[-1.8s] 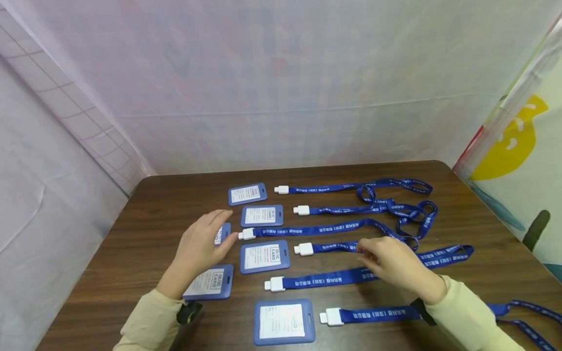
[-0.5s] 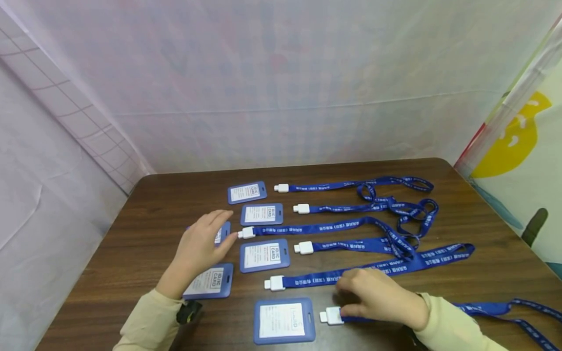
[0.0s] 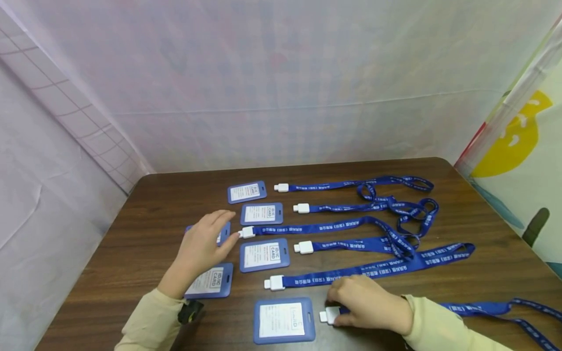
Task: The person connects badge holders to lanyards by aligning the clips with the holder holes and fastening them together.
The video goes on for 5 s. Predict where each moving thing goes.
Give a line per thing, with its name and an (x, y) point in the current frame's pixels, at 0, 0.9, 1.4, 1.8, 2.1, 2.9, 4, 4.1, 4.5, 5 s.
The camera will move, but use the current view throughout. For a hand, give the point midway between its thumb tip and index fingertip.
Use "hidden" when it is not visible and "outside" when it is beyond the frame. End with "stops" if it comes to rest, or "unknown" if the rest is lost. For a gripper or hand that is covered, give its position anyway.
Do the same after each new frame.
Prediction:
left hand: (235, 224) (244, 243) (254, 269) (262, 295) (268, 313) (264, 329) stops

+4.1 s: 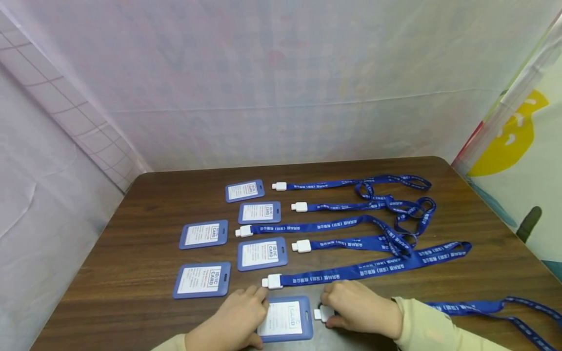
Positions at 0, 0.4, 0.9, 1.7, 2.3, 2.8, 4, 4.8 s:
left hand: (261, 327) (261, 327) (261, 328) (262, 327) (261, 330) (258, 330) (263, 328) (266, 295)
right hand: (326, 317) (324, 316) (321, 317) (321, 317) (319, 317) (318, 317) (315, 318) (316, 303)

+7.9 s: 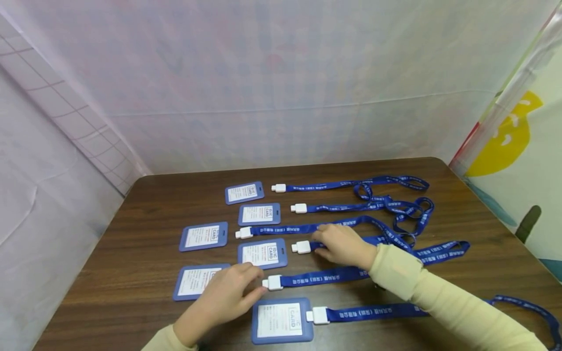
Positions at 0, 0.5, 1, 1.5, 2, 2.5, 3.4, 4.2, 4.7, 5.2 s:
left hand: (263, 283) (264, 284) (263, 283) (263, 282) (261, 270) (258, 254) (252, 251) (251, 256) stops
right hand: (313, 246) (308, 246) (303, 247) stops

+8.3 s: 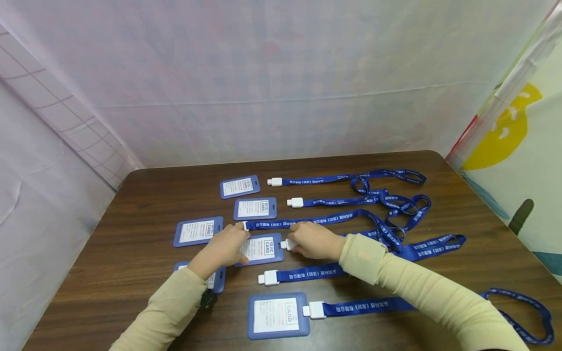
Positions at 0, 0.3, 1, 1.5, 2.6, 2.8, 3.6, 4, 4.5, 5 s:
blue lanyard with white clip: (371, 234) (370, 234) (370, 234) (369, 235) (336, 242) stops
left hand: (247, 252) (247, 252) (247, 253) (247, 251) (256, 237) (257, 236) (256, 228) stops
right hand: (289, 247) (289, 247) (288, 247) (288, 248) (294, 239) (294, 234) (294, 215) (296, 210) (297, 207) (296, 205)

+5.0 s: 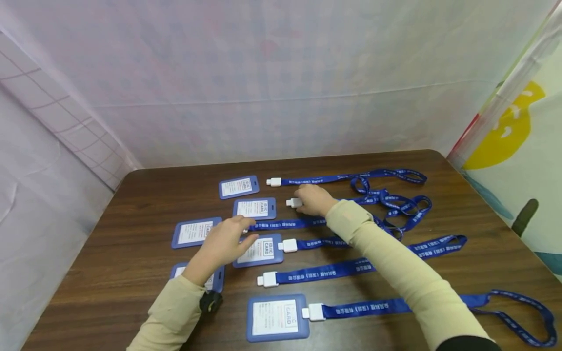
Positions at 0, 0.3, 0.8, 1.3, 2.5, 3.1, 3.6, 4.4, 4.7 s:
left hand: (255, 230) (255, 230) (252, 230) (248, 218) (241, 204) (243, 210) (241, 217) stops

